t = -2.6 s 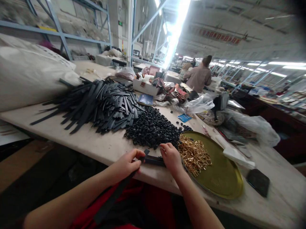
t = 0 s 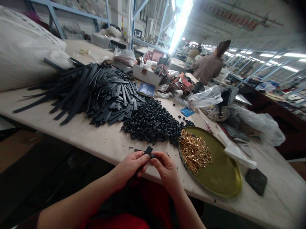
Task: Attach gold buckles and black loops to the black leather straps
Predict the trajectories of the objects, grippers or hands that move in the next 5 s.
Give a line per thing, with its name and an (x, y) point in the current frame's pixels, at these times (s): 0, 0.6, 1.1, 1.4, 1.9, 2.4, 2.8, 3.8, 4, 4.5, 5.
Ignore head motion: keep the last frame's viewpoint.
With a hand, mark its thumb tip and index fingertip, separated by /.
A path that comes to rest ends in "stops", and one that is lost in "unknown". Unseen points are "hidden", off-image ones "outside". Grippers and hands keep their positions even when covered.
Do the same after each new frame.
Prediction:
black leather strap: (148, 152) (155, 178) (161, 157) (164, 156) (162, 158) (153, 164) (153, 159) (154, 167) (154, 174) (154, 181) (150, 170)
small black loop: (153, 156) (157, 178) hidden hidden hidden hidden hidden hidden hidden hidden hidden
gold buckle: hidden hidden hidden (186, 148) (190, 148) (159, 177) (158, 167) (160, 172) (164, 172) (158, 177) (156, 167)
left hand: (150, 155)/(149, 163) (156, 184)/(158, 181) (159, 159)/(156, 167) (163, 158)/(159, 166) (161, 160)/(158, 169) (159, 171)/(157, 171) (157, 166)/(156, 165) (158, 173)/(155, 177) (153, 176)/(151, 183) (155, 185)/(157, 192) (157, 171)/(152, 177)
right hand: (152, 159)/(152, 156) (160, 179)/(162, 176) (189, 151)/(187, 151) (187, 150)/(187, 148) (190, 147)/(188, 147) (157, 171)/(152, 168) (161, 167)/(159, 152) (157, 177)/(156, 169) (166, 175)/(165, 168) (159, 177)/(152, 172) (159, 169)/(156, 168)

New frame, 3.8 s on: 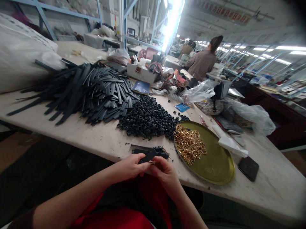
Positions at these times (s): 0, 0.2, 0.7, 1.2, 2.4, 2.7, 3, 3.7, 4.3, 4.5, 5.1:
black leather strap: (146, 158) (146, 164) (147, 171) (144, 161) (142, 180) (154, 173) (153, 154) (155, 144) (152, 164) (151, 170) (149, 162)
gold buckle: (153, 162) (156, 161) (150, 167) (149, 159) (149, 174) (148, 169) hidden hidden (147, 162) (145, 164) (162, 157)
small black loop: hidden hidden hidden hidden hidden hidden hidden (161, 143) (156, 164) (154, 170) (152, 162)
left hand: (150, 163)/(148, 168) (146, 166)/(144, 173) (148, 173)/(150, 180) (150, 161)/(146, 168) (152, 182)/(146, 189) (152, 175)/(146, 174) (152, 157)/(152, 160) (155, 144)/(155, 150) (151, 165)/(152, 161) (152, 168)/(150, 161) (152, 166)/(151, 165)
right hand: (150, 166)/(149, 160) (157, 163)/(157, 158) (151, 166)/(146, 163) (152, 160)/(150, 160) (153, 174)/(153, 177) (156, 177)/(148, 177) (168, 143)/(164, 145) (162, 141)/(162, 143) (163, 161)/(155, 162) (159, 166)/(155, 167) (157, 157)/(160, 159)

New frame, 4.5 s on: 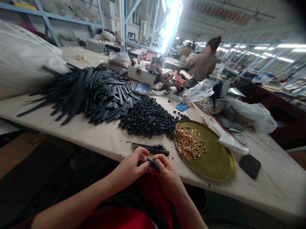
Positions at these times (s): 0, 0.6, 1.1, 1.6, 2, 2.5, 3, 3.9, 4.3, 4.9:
black leather strap: (150, 163) (148, 159) (148, 168) (148, 182) (146, 187) (149, 182) (154, 150) (151, 141) stops
black leather strap: hidden hidden hidden hidden hidden hidden hidden (112, 114) (130, 164) (132, 151)
gold buckle: (145, 158) (162, 156) hidden hidden hidden (161, 188) (168, 151) hidden hidden (166, 151)
small black loop: (153, 163) (152, 157) (149, 165) (149, 178) (146, 183) (150, 179) hidden hidden hidden hidden
left hand: (151, 162)/(150, 156) (152, 160)/(151, 159) (151, 168)/(153, 166) (148, 180)/(153, 176) (148, 189)/(150, 188) (151, 185)/(146, 195) (153, 149)/(153, 149) (107, 117)/(106, 120) (125, 171)/(123, 170) (141, 142)/(142, 145)
right hand: (158, 159)/(155, 160) (157, 152)/(159, 155) (152, 169)/(151, 170) (153, 179)/(151, 181) (151, 182)/(148, 181) (153, 183)/(149, 176) (158, 152)/(161, 145) (154, 150)/(158, 140) (151, 145)/(149, 143) (165, 127)/(165, 125)

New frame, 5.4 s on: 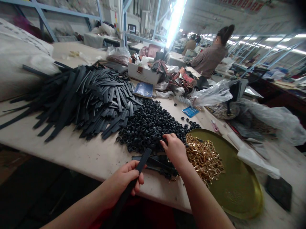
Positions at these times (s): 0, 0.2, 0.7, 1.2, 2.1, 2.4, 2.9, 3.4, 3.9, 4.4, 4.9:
black leather strap: (132, 183) (137, 177) (139, 181) (148, 164) (159, 188) (153, 193) (160, 182) (172, 168) (160, 194) (150, 206) (156, 198)
small black loop: hidden hidden (163, 141) (164, 149) (157, 188) hidden hidden hidden hidden hidden hidden
gold buckle: hidden hidden hidden hidden hidden hidden (194, 170) (191, 174) (170, 204) (163, 216) (168, 193)
left hand: (141, 173)/(144, 169) (142, 173)/(144, 173) (140, 187)/(141, 187) (148, 169)/(149, 174) (158, 195)/(156, 180) (153, 201)/(152, 208) (157, 188)/(156, 196) (177, 175)/(174, 178) (171, 203)/(168, 200) (165, 215)/(162, 209) (155, 204)/(155, 211)
right hand: (162, 141)/(163, 138) (163, 142)/(162, 142) (163, 144)/(162, 141) (168, 146)/(164, 147) (159, 186)/(155, 186) (193, 189)/(189, 182) (196, 174)/(196, 176) (195, 176)/(192, 171) (171, 207)/(171, 203) (169, 218)/(162, 211) (169, 196)/(169, 190)

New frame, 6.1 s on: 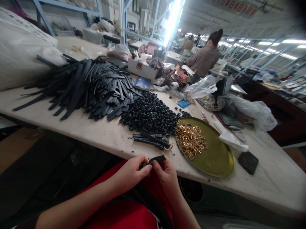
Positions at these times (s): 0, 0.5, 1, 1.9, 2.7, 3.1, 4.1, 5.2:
black leather strap: (152, 162) (153, 164) (152, 153) (155, 142) (151, 154) (152, 152) (150, 158) (147, 176)
gold buckle: (149, 162) (150, 165) (150, 149) hidden hidden (147, 148) (162, 151) hidden
small black loop: hidden hidden hidden (168, 131) (154, 153) (151, 150) (155, 154) (149, 177)
left hand: (152, 166)/(149, 171) (152, 169)/(147, 176) (157, 151)/(148, 155) (156, 138)/(154, 144) (152, 154)/(149, 162) (149, 152)/(152, 148) (154, 156)/(156, 155) (149, 182)/(153, 173)
right hand: (153, 162)/(153, 163) (154, 166)/(154, 167) (157, 153)/(154, 149) (170, 133)/(167, 133) (155, 154)/(155, 150) (154, 152)/(152, 150) (159, 149)/(161, 153) (151, 175)/(154, 174)

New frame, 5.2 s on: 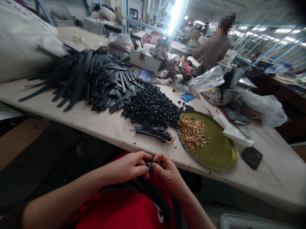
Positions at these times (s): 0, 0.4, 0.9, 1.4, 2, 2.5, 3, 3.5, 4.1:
black leather strap: (148, 165) (146, 168) (149, 160) (156, 156) (152, 155) (147, 140) stops
black leather strap: hidden hidden hidden hidden hidden hidden (109, 87) (139, 120) (142, 151)
small black loop: (150, 165) (147, 165) (151, 157) (158, 154) (153, 156) hidden hidden hidden hidden
small black loop: hidden hidden hidden hidden hidden hidden hidden (167, 122) (173, 134)
left hand: (150, 170)/(154, 162) (144, 167)/(152, 159) (151, 158)/(154, 158) (156, 154)/(156, 156) (152, 159)/(151, 166) (115, 100)/(114, 101) (113, 89)/(110, 83) (146, 115)/(144, 117) (155, 144)/(156, 141)
right hand: (152, 164)/(155, 163) (150, 164)/(150, 165) (154, 156)/(153, 155) (160, 155)/(157, 153) (158, 155)/(154, 152) (160, 140)/(163, 135) (171, 123)/(170, 123) (167, 123)/(167, 120) (176, 133)/(174, 131)

